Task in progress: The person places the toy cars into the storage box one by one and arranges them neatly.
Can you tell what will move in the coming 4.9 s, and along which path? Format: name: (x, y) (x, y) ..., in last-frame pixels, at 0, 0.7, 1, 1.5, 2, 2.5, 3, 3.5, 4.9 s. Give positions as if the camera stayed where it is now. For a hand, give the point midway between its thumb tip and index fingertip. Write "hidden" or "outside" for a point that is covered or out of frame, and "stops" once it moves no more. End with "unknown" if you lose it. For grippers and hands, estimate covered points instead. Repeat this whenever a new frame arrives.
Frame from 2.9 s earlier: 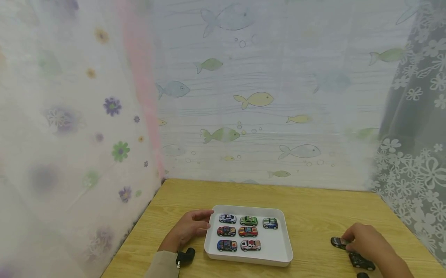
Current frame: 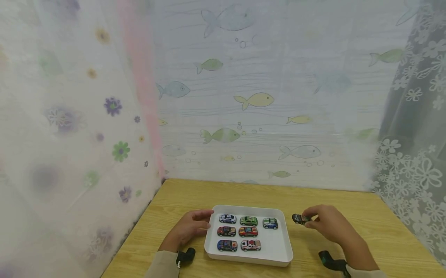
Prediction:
dark green toy race car: (302, 219) (285, 215) (278, 219) (272, 227) (272, 233) stops
right hand: (301, 222) (284, 218) (278, 222) (272, 230) (273, 234) (273, 235) (273, 234) (284, 225) (358, 258)

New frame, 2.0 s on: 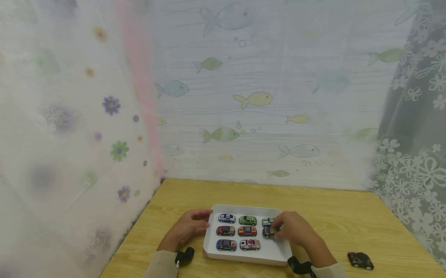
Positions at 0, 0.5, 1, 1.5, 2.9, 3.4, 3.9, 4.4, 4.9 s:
black toy jeep: (360, 260) (360, 260) (360, 260) (360, 260) (359, 260) (349, 259) (328, 256) (316, 254) (312, 252)
right hand: (273, 234) (272, 235) (272, 233) (284, 224) (358, 258) (346, 260) (326, 256) (316, 255) (311, 254)

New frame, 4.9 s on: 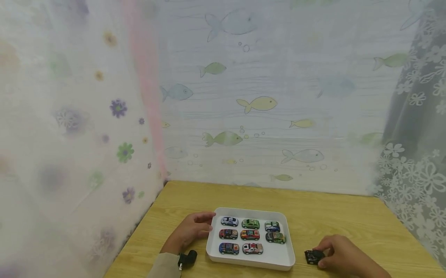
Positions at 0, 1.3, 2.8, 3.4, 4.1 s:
black toy jeep: (316, 256) (312, 250) (287, 226) (278, 236) (277, 247)
right hand: (315, 259) (309, 251) (285, 227) (277, 239) (276, 249)

